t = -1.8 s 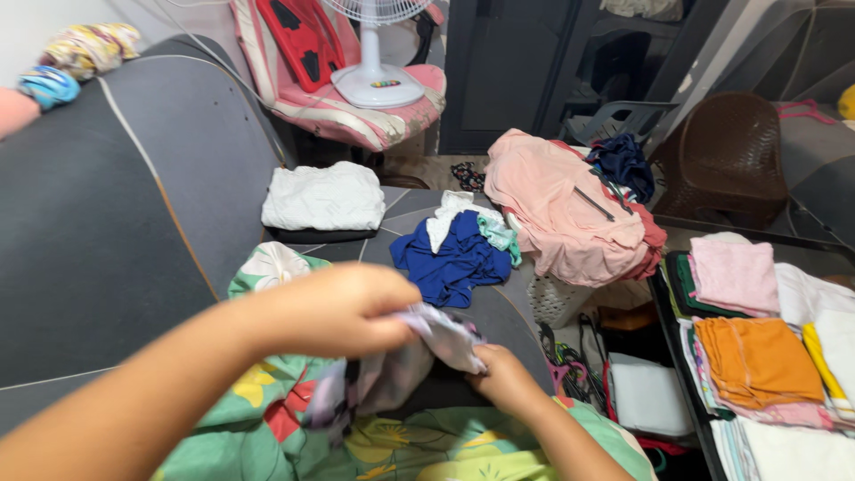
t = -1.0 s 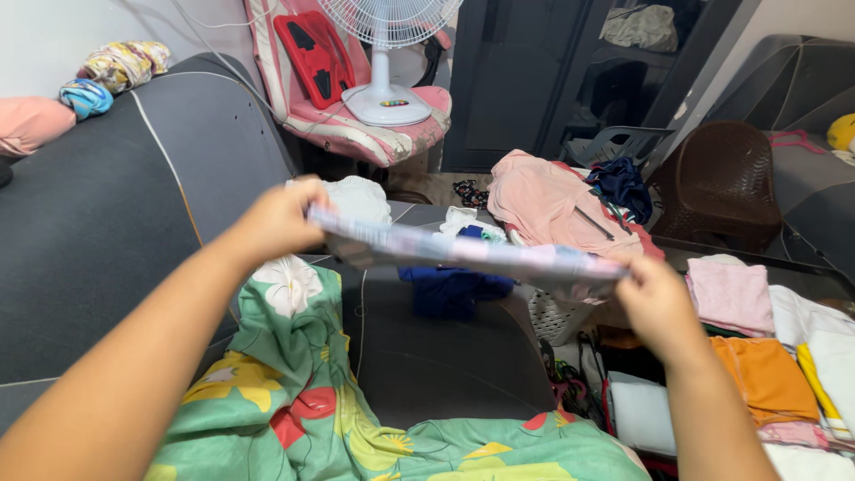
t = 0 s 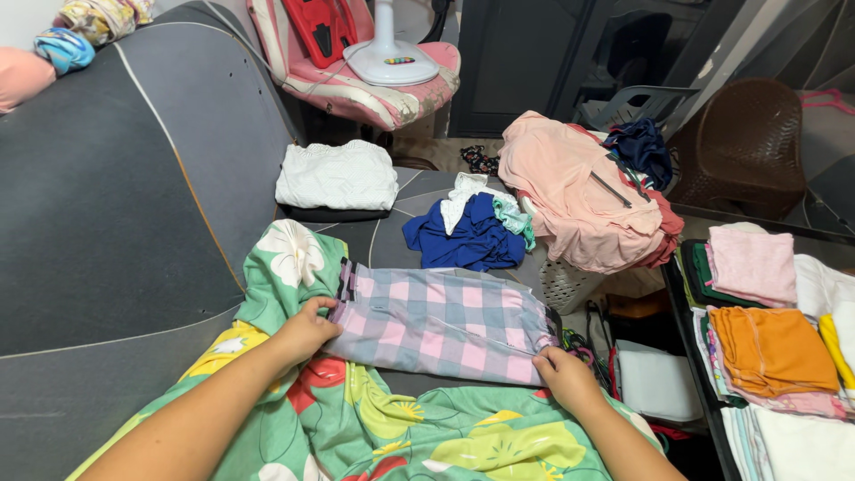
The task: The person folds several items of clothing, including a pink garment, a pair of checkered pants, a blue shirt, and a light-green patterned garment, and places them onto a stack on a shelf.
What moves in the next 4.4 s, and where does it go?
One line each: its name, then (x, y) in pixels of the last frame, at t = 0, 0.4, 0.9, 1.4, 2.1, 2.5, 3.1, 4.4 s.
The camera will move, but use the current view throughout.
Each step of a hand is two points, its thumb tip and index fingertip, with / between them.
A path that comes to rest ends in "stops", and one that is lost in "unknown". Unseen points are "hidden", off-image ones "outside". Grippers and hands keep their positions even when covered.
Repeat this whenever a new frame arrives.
pink and grey checkered pants: (441, 325) (439, 325) (456, 331) (428, 318) (499, 288) (512, 193) (463, 370) (463, 334)
left hand: (339, 328)/(335, 306) (331, 342)/(322, 320) (355, 320)/(345, 297) (371, 339)/(379, 300) (448, 175)/(446, 160) (422, 217)/(432, 173) (413, 461)/(431, 455) (417, 324)/(386, 300)
right hand: (535, 360)/(538, 362) (531, 360)/(538, 347) (355, 367)/(363, 331) (442, 278)/(423, 281) (608, 150)/(569, 155) (617, 107)/(567, 118) (507, 412)/(497, 423) (510, 326)/(524, 309)

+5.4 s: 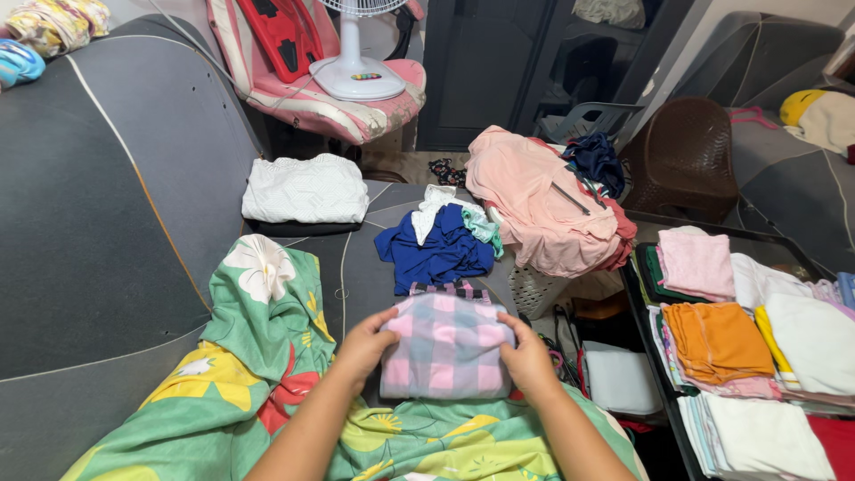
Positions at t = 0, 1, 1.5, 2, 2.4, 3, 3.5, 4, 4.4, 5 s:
pink and grey checkered pants: (446, 345) (450, 340) (446, 340) (445, 334) (443, 344) (448, 339) (446, 339) (622, 323) outside outside
left hand: (398, 335)/(399, 312) (385, 306)/(395, 299) (402, 343)/(381, 319) (382, 369)/(378, 305) (390, 352)/(364, 314) (415, 338)/(408, 307) (444, 387)/(440, 344) (458, 346)/(461, 310) (605, 282)/(607, 262) (778, 338)/(764, 311)
right hand: (500, 346)/(498, 317) (513, 317)/(516, 305) (496, 337)/(507, 333) (502, 342)/(498, 335) (499, 338)/(509, 330) (492, 326)/(502, 317) (487, 319)/(477, 328) (677, 303)/(686, 304) outside outside

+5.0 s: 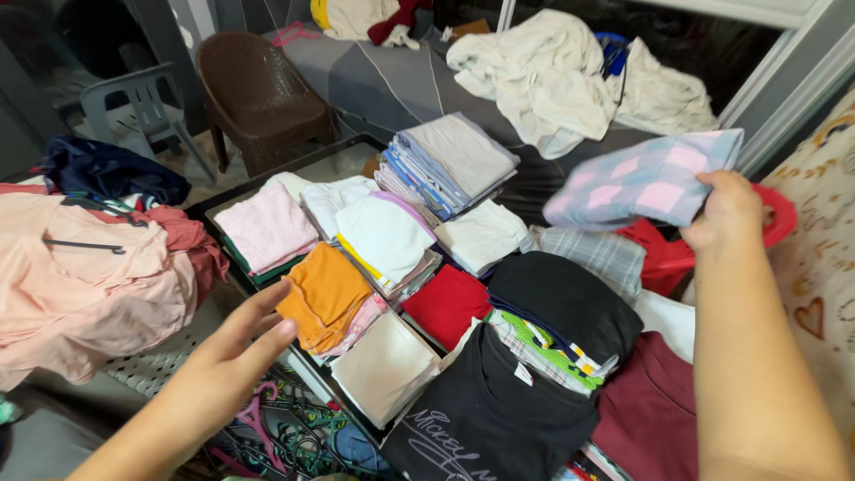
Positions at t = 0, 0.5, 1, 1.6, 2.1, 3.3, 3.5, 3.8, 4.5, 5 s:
pink and grey checkered pants: (644, 183) (604, 245) (529, 239) hidden hidden hidden hidden hidden hidden hidden
left hand: (288, 330)/(290, 288) (250, 350)/(250, 324) (74, 463)/(35, 424) outside outside outside outside unknown
right hand: (700, 177)/(692, 154) (638, 275)/(642, 275) (502, 190)/(509, 166) outside/(71, 475) outside outside outside outside outside outside

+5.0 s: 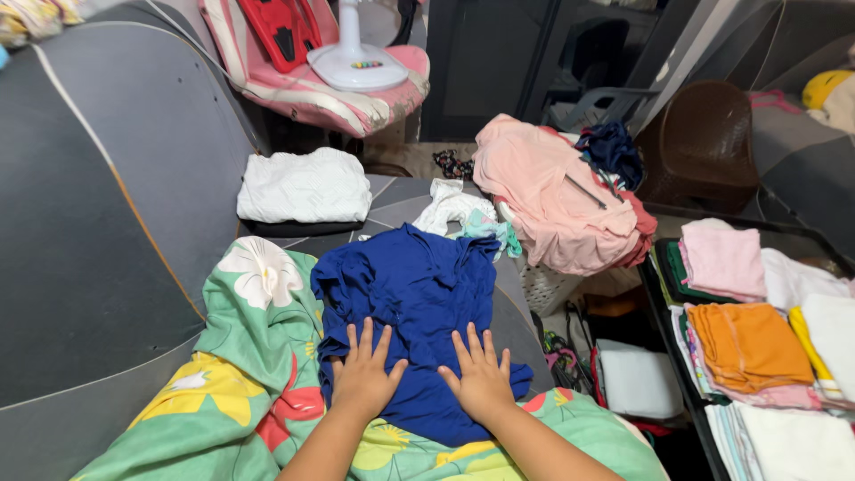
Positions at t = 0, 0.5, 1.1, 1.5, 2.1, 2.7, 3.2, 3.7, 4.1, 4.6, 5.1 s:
royal blue shirt: (414, 321) (414, 318) (423, 339) (419, 362) (412, 364) (404, 376) (511, 181) (442, 345) (428, 354) (421, 358) (402, 348)
left hand: (404, 364)/(386, 326) (385, 351)/(380, 324) (404, 363)/(386, 380) (398, 372)/(368, 353) (470, 367)/(464, 346) (383, 257)/(393, 251) (379, 12)/(378, 19) (208, 318)/(207, 321) (318, 376)/(340, 362) (307, 391)/(316, 367) (197, 426)/(188, 422)
right hand: (440, 373)/(457, 333) (463, 350)/(464, 332) (467, 358)/(476, 376) (484, 369)/(477, 385) (486, 367)/(501, 373) (475, 396)/(469, 390) (692, 130)/(693, 141) (468, 476)/(467, 446) (458, 475)/(451, 446) outside/(460, 457) (579, 433)/(571, 419)

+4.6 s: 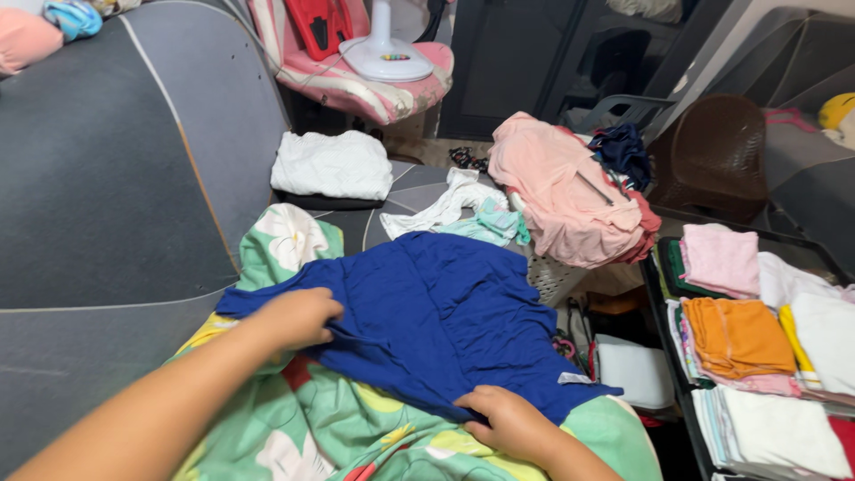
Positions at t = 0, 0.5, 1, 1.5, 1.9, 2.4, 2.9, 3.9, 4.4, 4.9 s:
royal blue shirt: (427, 321) (411, 309) (404, 311) (401, 297) (396, 308) (394, 309) (402, 313) (422, 314) stops
left hand: (326, 340)/(335, 321) (236, 354)/(228, 351) (239, 376)/(236, 365) (242, 327)/(238, 322) (256, 336)/(271, 310) (259, 333)/(271, 311) (263, 318)/(261, 306) (330, 314)/(331, 292) (326, 326)/(334, 319) (346, 350)/(349, 337)
right hand: (469, 428)/(459, 404) (567, 395)/(560, 383) (623, 371)/(615, 369) (515, 259)/(511, 245) (461, 246)/(458, 234) (487, 301)/(497, 303) (503, 235)/(499, 230) (545, 313)/(545, 307) (570, 302)/(570, 299) (549, 337)/(547, 318)

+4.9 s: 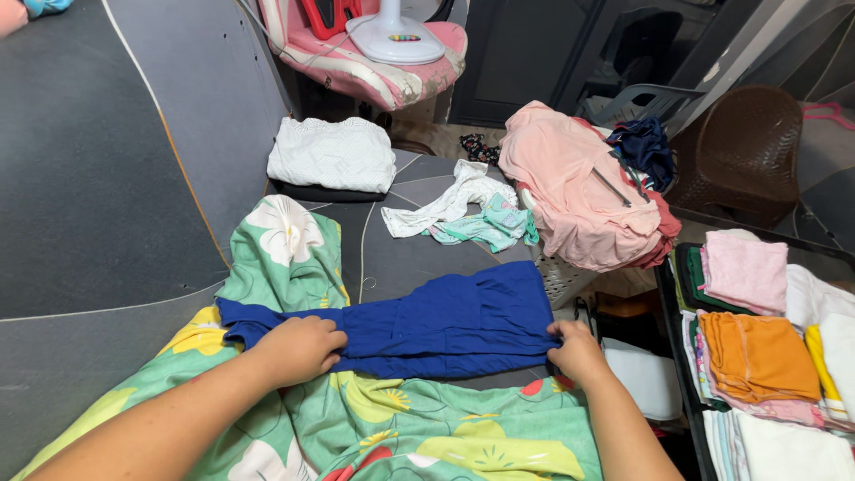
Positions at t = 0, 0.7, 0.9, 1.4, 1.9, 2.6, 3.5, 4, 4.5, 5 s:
royal blue shirt: (421, 327) (428, 326) (422, 331) (420, 331) (417, 332) (418, 333) (416, 333) (404, 322) (377, 315) (413, 313)
left hand: (335, 362)/(339, 348) (332, 352)/(329, 346) (317, 379)/(317, 371) (310, 376)/(314, 362) (310, 366)/(308, 362) (316, 346)/(311, 342) (311, 338)/(298, 316) (296, 282)/(298, 247) (429, 315)/(421, 297) (420, 284)/(409, 273)
right hand: (552, 354)/(551, 333) (582, 316)/(581, 313) (587, 326)/(585, 323) (569, 361)/(564, 355) (596, 335)/(590, 329) (550, 312)/(553, 310) (549, 300)/(547, 297) (550, 328)/(568, 311) (530, 322)/(537, 300) (553, 237)/(556, 238)

